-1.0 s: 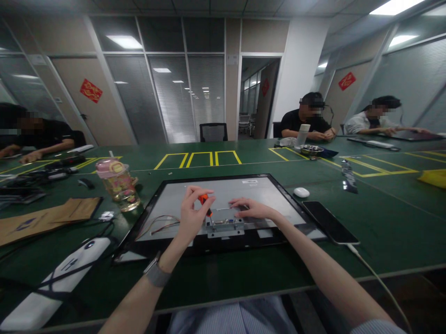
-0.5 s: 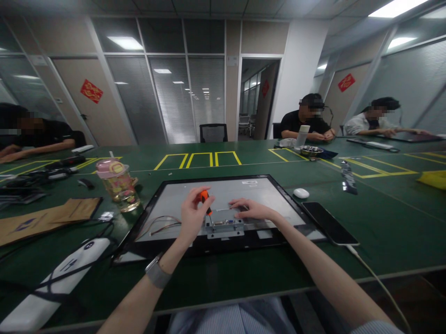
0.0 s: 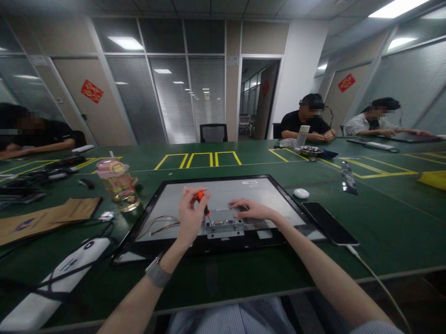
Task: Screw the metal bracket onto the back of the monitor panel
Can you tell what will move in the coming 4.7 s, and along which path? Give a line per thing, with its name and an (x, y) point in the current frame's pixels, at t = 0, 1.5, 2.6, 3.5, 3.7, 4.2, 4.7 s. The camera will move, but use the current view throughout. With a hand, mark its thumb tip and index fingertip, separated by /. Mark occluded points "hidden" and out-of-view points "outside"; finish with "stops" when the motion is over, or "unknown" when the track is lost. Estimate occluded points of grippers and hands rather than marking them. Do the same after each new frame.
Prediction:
left hand: (207, 195)/(207, 191) (205, 194)/(208, 192) (201, 193)/(205, 191) (207, 196)/(206, 189) (197, 194)/(204, 187) (198, 194)/(205, 187) (203, 195)/(205, 189)

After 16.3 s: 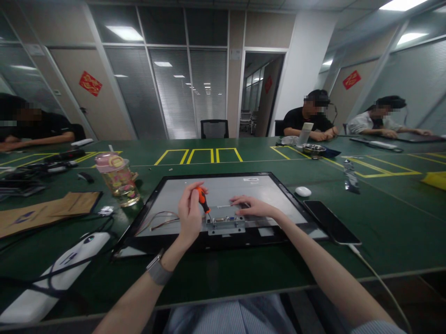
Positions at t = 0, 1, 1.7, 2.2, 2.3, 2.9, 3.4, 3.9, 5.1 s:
left hand: (197, 190)/(204, 186) (199, 190)/(207, 188) (201, 191)/(207, 185) (204, 191)/(205, 183) (206, 192)/(207, 188) (206, 192)/(207, 188) (208, 193)/(207, 189) (201, 192)/(208, 189) (199, 190)/(207, 187)

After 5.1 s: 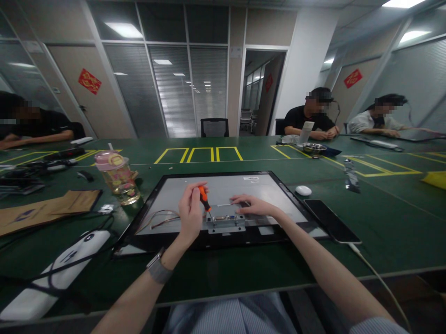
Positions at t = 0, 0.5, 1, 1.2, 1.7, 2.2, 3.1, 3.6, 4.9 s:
left hand: (199, 189)/(207, 185) (198, 189)/(207, 184) (209, 192)/(209, 186) (199, 190)/(207, 183) (200, 190)/(206, 181) (200, 190)/(205, 180) stops

